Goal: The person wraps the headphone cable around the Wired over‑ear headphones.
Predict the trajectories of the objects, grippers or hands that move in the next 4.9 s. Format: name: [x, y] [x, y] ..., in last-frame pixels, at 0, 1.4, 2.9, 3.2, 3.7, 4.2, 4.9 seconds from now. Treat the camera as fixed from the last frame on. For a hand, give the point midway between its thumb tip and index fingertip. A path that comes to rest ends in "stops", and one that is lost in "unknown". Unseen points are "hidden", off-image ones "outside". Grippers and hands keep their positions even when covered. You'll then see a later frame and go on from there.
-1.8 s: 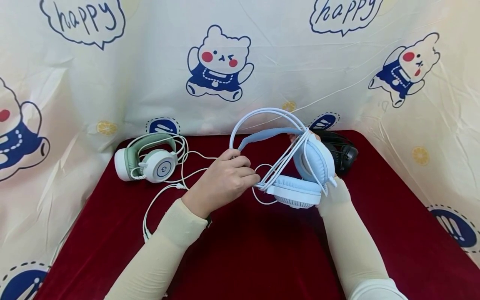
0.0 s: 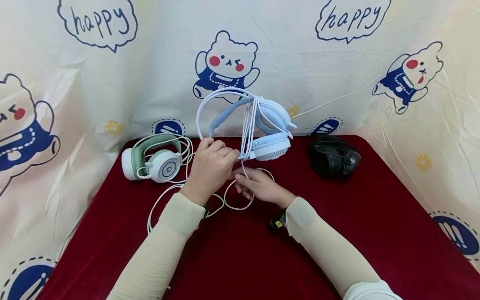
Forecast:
light blue wired headphones: [250, 127] [239, 129] [251, 153] [256, 156] [266, 163] [276, 167] [284, 169]
left hand: [228, 153] [217, 150] [226, 166] [229, 169] [234, 175] [239, 181] [246, 181]
right hand: [226, 178] [226, 196] [306, 146] [312, 138] [314, 137] [313, 137] [310, 137]

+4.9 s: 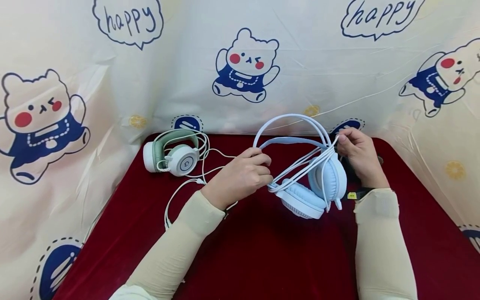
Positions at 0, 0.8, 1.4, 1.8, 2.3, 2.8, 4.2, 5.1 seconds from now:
light blue wired headphones: [302, 169] [312, 168] [305, 150] [297, 141] [288, 136] [279, 129] [268, 129] [273, 150]
left hand: [262, 180] [271, 181] [269, 171] [266, 163] [263, 159] [253, 153] [244, 150] [247, 165]

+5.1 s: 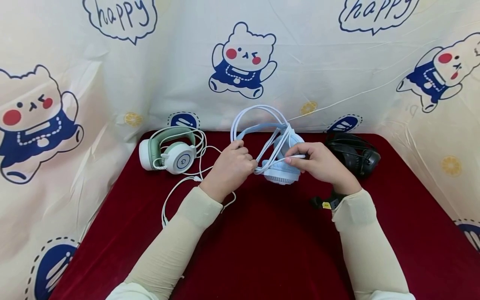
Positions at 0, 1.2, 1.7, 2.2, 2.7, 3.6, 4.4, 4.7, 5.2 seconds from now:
light blue wired headphones: [271, 148] [280, 164] [281, 163] [278, 161] [273, 157] [267, 154] [264, 151] [264, 153] [271, 152]
left hand: [245, 162] [255, 177] [251, 172] [247, 169] [239, 163] [236, 152] [232, 147] [230, 150] [215, 152]
right hand: [280, 161] [280, 157] [295, 139] [291, 139] [288, 143] [281, 144] [278, 144] [278, 146] [284, 146]

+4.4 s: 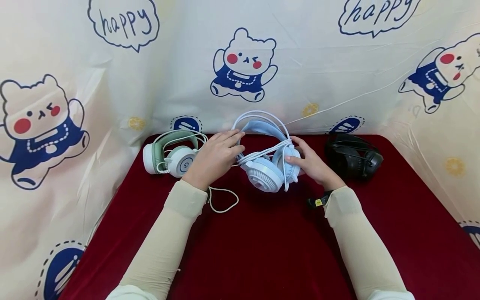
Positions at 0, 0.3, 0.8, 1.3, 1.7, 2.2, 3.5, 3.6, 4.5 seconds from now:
light blue wired headphones: [265, 154] [267, 157] [274, 156] [283, 155] [284, 158] [286, 159] [279, 160] stops
green and white wired headphones: [172, 153] [172, 153] [172, 153] [172, 153] [172, 153] [174, 157] [176, 157] [176, 157] [189, 151]
left hand: [234, 150] [232, 154] [217, 156] [184, 152] [157, 146] [138, 142] [150, 149] [151, 149] [159, 138]
right hand: [280, 147] [280, 149] [286, 149] [292, 147] [293, 150] [294, 151] [289, 151] [291, 151] [292, 141]

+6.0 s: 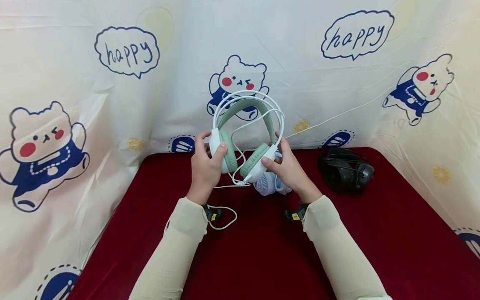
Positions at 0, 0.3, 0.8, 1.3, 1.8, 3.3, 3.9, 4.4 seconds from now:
green and white wired headphones: [246, 137] [252, 138] [262, 145] [266, 149] [271, 162] [274, 170] [275, 169] [271, 162]
left hand: [210, 137] [219, 139] [225, 156] [232, 158] [238, 177] [240, 185] [239, 183] [234, 178]
right hand: [262, 142] [267, 142] [281, 136] [285, 137] [288, 151] [291, 144] [315, 134] [312, 133]

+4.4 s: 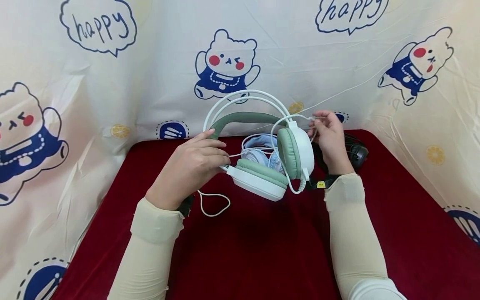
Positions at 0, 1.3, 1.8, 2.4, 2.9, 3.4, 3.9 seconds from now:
green and white wired headphones: [262, 148] [266, 144] [262, 139] [250, 130] [244, 124] [237, 121] [234, 122]
left hand: [222, 165] [232, 170] [237, 168] [233, 160] [226, 152] [218, 149] [214, 147]
right hand: [306, 116] [272, 133] [259, 147] [233, 154] [226, 169] [218, 169] [220, 177]

